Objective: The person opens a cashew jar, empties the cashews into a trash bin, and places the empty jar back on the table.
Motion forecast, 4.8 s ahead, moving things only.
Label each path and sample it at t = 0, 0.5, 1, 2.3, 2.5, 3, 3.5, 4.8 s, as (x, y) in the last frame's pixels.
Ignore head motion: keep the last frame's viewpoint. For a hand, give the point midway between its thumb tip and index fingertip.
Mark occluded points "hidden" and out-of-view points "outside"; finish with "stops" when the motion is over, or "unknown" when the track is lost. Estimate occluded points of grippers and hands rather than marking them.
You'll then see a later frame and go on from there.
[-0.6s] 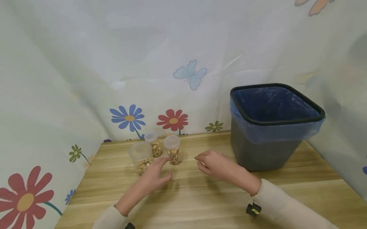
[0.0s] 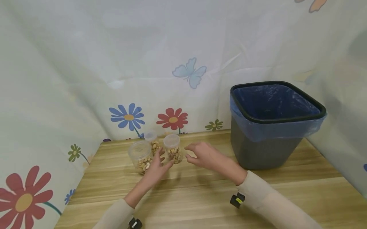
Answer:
left hand: (165, 152) (169, 147) (171, 145) (174, 143) (174, 144) (174, 145) (176, 145) (175, 148)
right hand: (182, 152) (178, 147) (174, 145) (164, 140) (162, 141) (164, 141) stops

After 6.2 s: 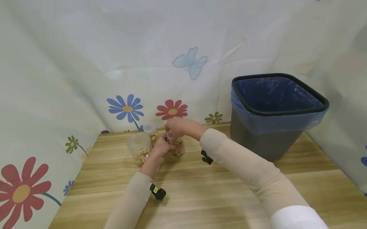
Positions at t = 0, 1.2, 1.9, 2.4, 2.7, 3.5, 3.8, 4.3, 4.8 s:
right hand: (167, 139) (164, 131) (168, 137) (166, 137) (166, 138) (164, 133) (165, 135) (169, 134) (167, 138)

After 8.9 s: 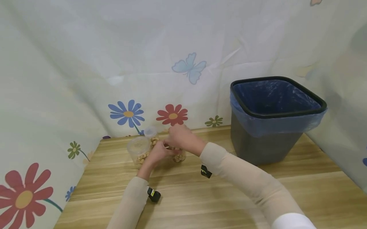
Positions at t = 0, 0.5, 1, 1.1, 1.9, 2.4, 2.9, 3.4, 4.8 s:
translucent round jar lid: hidden (172, 142) (173, 141) (173, 140) (179, 126) (185, 124) (188, 127) (189, 135) (194, 140)
right hand: (166, 141) (170, 141) (166, 145) (167, 143) (171, 130) (177, 126) (183, 128) (184, 135) (190, 139)

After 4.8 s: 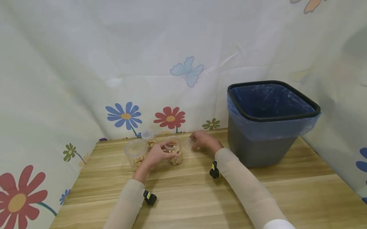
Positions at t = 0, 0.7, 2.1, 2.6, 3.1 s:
right hand: (187, 142) (187, 132) (282, 117) (307, 112) (301, 97)

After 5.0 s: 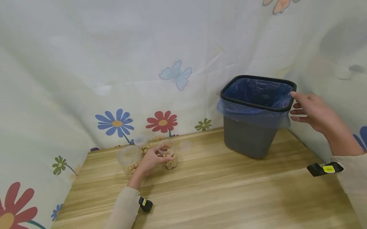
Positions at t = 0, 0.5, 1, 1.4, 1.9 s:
clear plastic cashew jar: (168, 155) (168, 156) (169, 155) (175, 144) (187, 122)
left hand: (169, 151) (168, 151) (168, 151) (177, 140) (187, 119)
right hand: (286, 97) (279, 101) (283, 97) (284, 95) (284, 94)

